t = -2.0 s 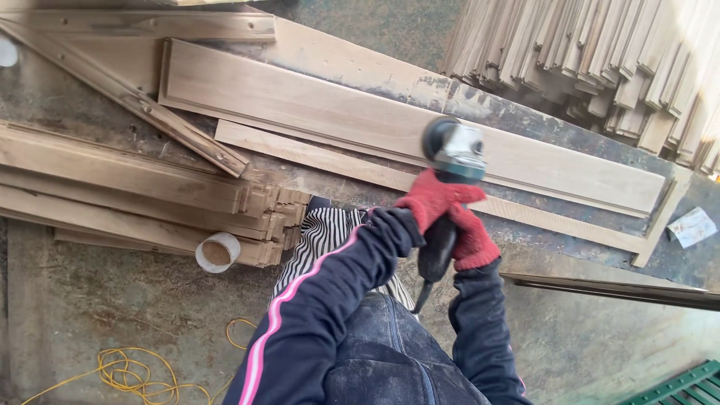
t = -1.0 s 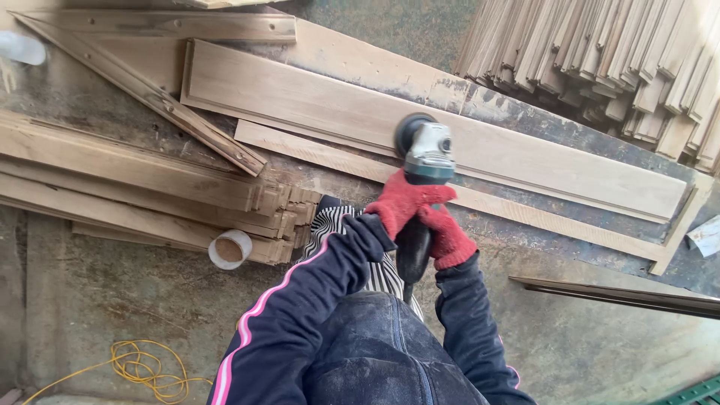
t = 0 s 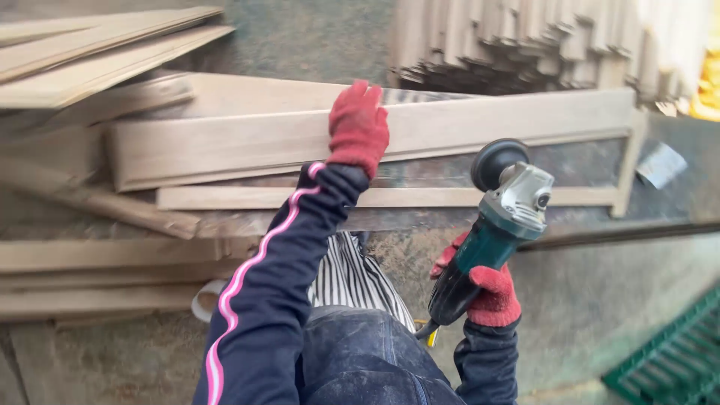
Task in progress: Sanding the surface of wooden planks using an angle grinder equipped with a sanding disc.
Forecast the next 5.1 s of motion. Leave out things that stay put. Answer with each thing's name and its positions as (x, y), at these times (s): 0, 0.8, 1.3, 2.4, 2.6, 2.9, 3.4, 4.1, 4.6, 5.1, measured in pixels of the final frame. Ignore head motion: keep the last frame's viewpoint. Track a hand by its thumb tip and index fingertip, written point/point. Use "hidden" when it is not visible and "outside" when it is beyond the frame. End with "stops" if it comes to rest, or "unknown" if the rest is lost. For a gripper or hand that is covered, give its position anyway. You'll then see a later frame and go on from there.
teal angle grinder with sanding disc: (495, 234) (547, 277) (351, 193) (195, 203) (148, 200) (232, 192) (414, 187) (282, 195) (161, 202) (270, 201)
wide pale wooden plank with grooved edges: (385, 134) (375, 156) (363, 167) stops
left hand: (379, 113)/(373, 95) (456, 160)/(451, 129) (370, 212)/(366, 191) (221, 208)/(224, 196) (174, 202)/(184, 189) (242, 202)/(245, 188) (417, 210)/(409, 192) (295, 210)/(295, 196) (182, 209)/(185, 196) (269, 220)/(269, 204)
right hand: (471, 279)/(456, 243) (522, 313)/(509, 276) (349, 241)/(346, 216) (202, 243)/(199, 230) (152, 240)/(152, 223) (248, 222)/(249, 207) (420, 216)/(414, 207) (299, 227)/(296, 214) (177, 235)/(175, 216) (295, 223)/(293, 211)

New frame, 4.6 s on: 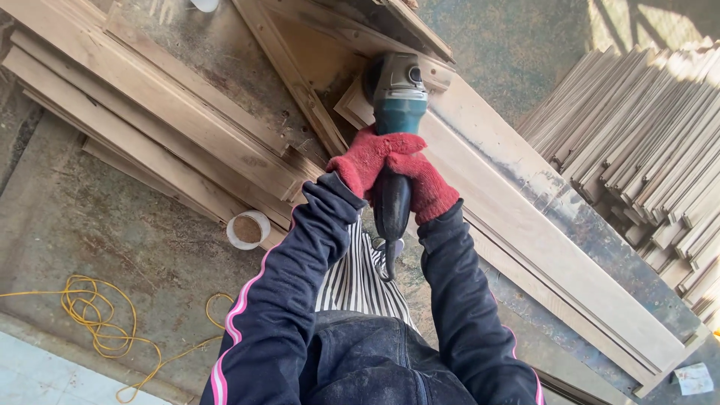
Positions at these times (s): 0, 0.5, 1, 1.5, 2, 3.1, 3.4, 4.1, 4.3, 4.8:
teal angle grinder with sanding disc: (397, 128) (456, 192) (403, 136) (404, 134) (413, 149) (464, 196) (478, 217) (519, 263) (493, 227) (534, 277)
left hand: (416, 149)/(409, 137) (474, 211)/(462, 195) (420, 155)/(412, 142) (423, 157)/(414, 145) (433, 171)/(422, 159) (487, 216)/(473, 205) (500, 238)/(485, 224) (540, 284)/(523, 268) (518, 250)/(500, 234) (557, 302)/(536, 279)
right hand: (391, 163)/(389, 145) (450, 220)/(445, 209) (398, 170)/(395, 159) (402, 173)/(400, 160) (406, 182)/(403, 167) (457, 224)/(450, 212) (469, 243)/(465, 231) (508, 283)/(502, 272) (488, 253)/(483, 239) (520, 295)/(515, 287)

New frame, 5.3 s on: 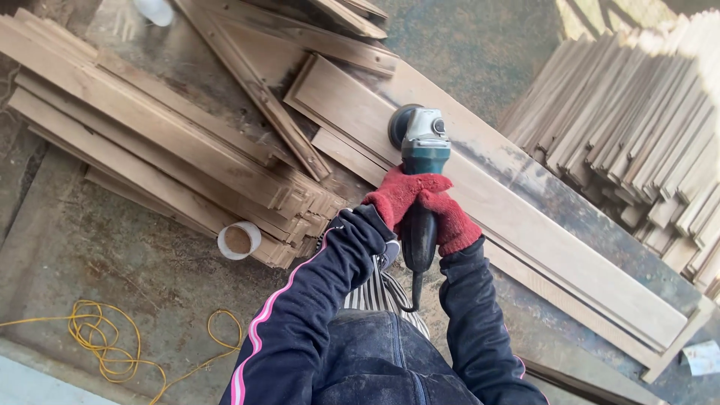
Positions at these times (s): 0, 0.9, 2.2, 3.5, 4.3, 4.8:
teal angle grinder with sanding disc: (423, 168) (379, 135) (526, 260) (387, 150) (486, 219) (363, 143)
left hand: (449, 182)/(433, 173) (394, 146)/(387, 140) (547, 281)/(528, 261) (412, 163)/(402, 155) (506, 245)/(490, 227) (373, 158)/(368, 146)
right hand: (420, 197)/(418, 185) (376, 161)/(378, 157) (518, 284)/(509, 278) (384, 178)/(385, 169) (484, 247)/(476, 241) (375, 169)/(371, 166)

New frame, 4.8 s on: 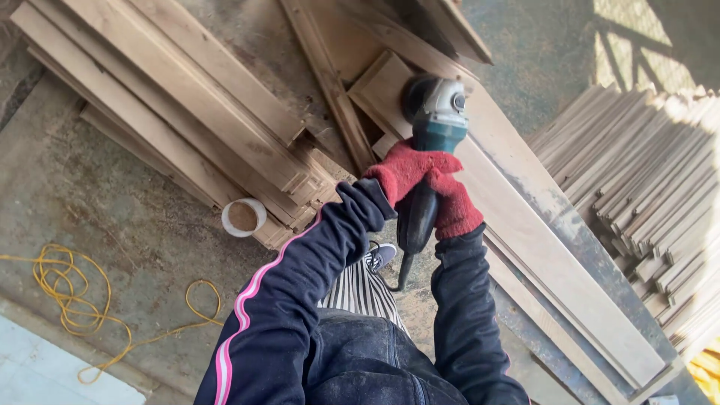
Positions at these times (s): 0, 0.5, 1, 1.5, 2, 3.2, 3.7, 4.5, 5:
teal angle grinder with sanding disc: (434, 146) (429, 162) (384, 140) (418, 170) (450, 185) (486, 208) (453, 181) (499, 229) (472, 177)
left hand: (451, 166)/(441, 152) (442, 181)/(432, 167) (410, 161)/(398, 144) (439, 190)/(426, 177) (475, 207)/(458, 191) (515, 228)/(493, 210) (476, 198)/(459, 183) (527, 249)/(506, 234) (495, 200)/(478, 185)
right hand: (435, 174)/(428, 170) (428, 188)/(423, 182) (380, 172)/(379, 165) (415, 196)/(413, 186) (444, 207)/(437, 200) (488, 230)/(472, 221) (454, 206)/(444, 200) (492, 248)/(480, 240) (462, 201)/(452, 194)

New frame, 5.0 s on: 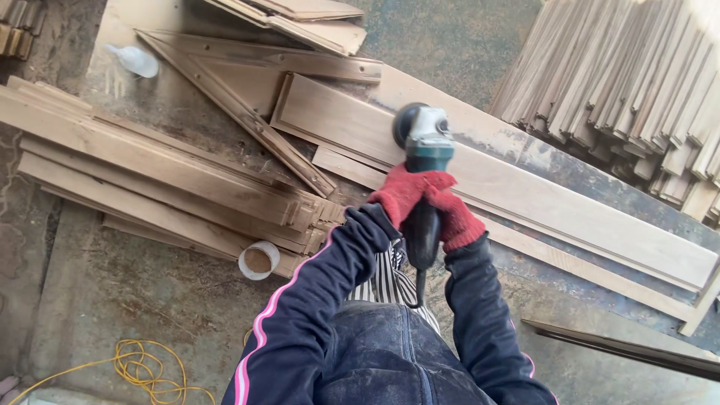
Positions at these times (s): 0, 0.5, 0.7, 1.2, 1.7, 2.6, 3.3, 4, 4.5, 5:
teal angle grinder with sanding disc: (426, 165) (319, 135) (406, 168) (527, 231) (504, 211) (561, 249) (431, 178) (359, 157) (547, 249) (468, 209)
left hand: (452, 182)/(436, 170) (336, 157)/(342, 146) (426, 179)/(417, 172) (556, 257)/(536, 238) (524, 226)/(504, 216) (589, 272)/(571, 258) (457, 194)/(439, 185) (381, 173)/(370, 159) (586, 275)/(558, 254) (494, 230)/(476, 214)
right hand: (427, 190)/(418, 186) (312, 166)/(316, 161) (400, 192)/(399, 185) (519, 250)/(512, 243) (504, 240)/(498, 231) (545, 266)/(536, 259) (431, 202)/(427, 192) (356, 190)/(352, 180) (544, 264)/(529, 258) (476, 230)/(466, 226)

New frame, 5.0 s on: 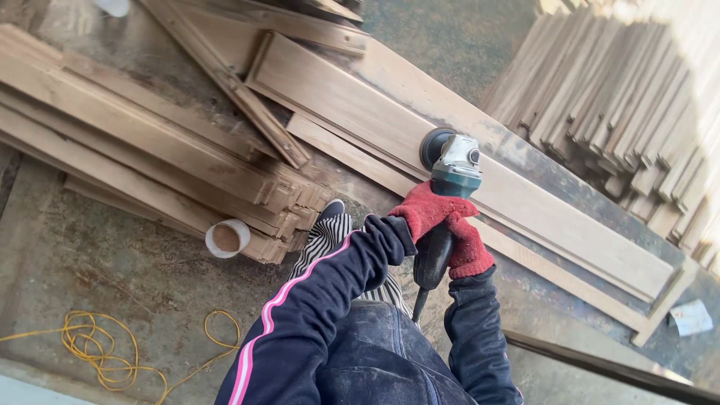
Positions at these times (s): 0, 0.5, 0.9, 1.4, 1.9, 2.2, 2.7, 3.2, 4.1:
teal angle grinder with sanding disc: (449, 192) (325, 118) (328, 125) (314, 114) (321, 126) (313, 113) (520, 226) (509, 234) (272, 124)
left hand: (472, 210)/(456, 195) (342, 125)/(335, 121) (338, 136)/(333, 126) (333, 125)/(324, 116) (333, 133)/(325, 127) (336, 124)/(327, 119) (540, 244)/(525, 230) (542, 262)/(515, 239) (297, 135)/(296, 130)
right hand: (456, 215)/(447, 212) (331, 141)/(334, 142) (333, 150)/(336, 150) (322, 140)/(326, 138) (326, 148)/(333, 145) (315, 139)/(319, 137) (515, 248)/(502, 242) (504, 257)/(493, 252) (268, 150)/(272, 145)

